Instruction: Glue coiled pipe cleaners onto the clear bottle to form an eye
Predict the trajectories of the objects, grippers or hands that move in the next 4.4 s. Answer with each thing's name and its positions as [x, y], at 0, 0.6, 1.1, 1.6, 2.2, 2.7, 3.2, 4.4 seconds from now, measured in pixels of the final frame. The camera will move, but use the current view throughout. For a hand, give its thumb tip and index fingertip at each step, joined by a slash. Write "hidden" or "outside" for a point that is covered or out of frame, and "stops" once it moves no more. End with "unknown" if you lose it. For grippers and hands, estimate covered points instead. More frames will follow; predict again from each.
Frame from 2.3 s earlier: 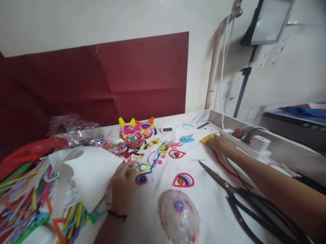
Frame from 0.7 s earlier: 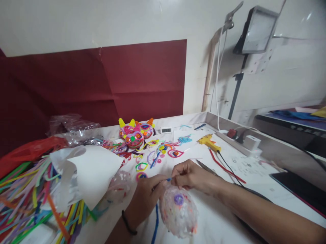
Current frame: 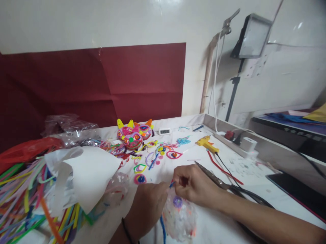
long blue pipe cleaner: [162, 221] [159, 212] [160, 213] [157, 217] [159, 217] [160, 219] [162, 220] [172, 225]
left hand: [165, 189]/[169, 196] [164, 183]/[163, 198] [167, 186]/[162, 203] [169, 189]/[165, 204] [172, 189]/[169, 206] [173, 190]/[168, 208] [173, 190]/[168, 207] [182, 192]/[174, 206]
right hand: [178, 190]/[182, 189] [169, 181]/[171, 182] [177, 183]/[178, 187] [181, 166]/[186, 177] [214, 240]/outside [182, 189]/[179, 194] [181, 190]/[175, 186] [189, 184]/[186, 194]

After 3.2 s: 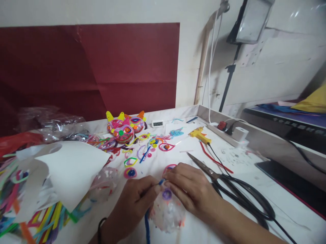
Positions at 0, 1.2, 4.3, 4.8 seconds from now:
long blue pipe cleaner: [147, 217] [156, 221] [161, 198] [153, 190]
clear plastic bottle with purple coil: [168, 209] [168, 209] [170, 199] [168, 201]
left hand: [161, 185]/[155, 202] [169, 187]/[161, 200] [168, 197]/[171, 196] [162, 191]/[164, 185]
right hand: [169, 184]/[163, 181] [177, 178]/[174, 187] unknown

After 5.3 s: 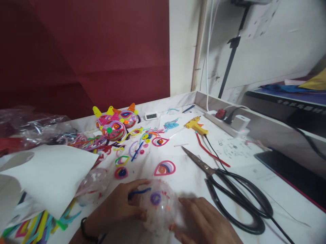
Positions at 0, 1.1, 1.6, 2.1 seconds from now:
long blue pipe cleaner: [134, 194] [151, 192] [169, 204] [196, 221]
clear plastic bottle with purple coil: [158, 207] [160, 225] [160, 223] [160, 220]
left hand: [149, 215]/[151, 183] [148, 190]/[148, 203] unknown
right hand: [179, 231]/[179, 202] [219, 224]/[204, 206] unknown

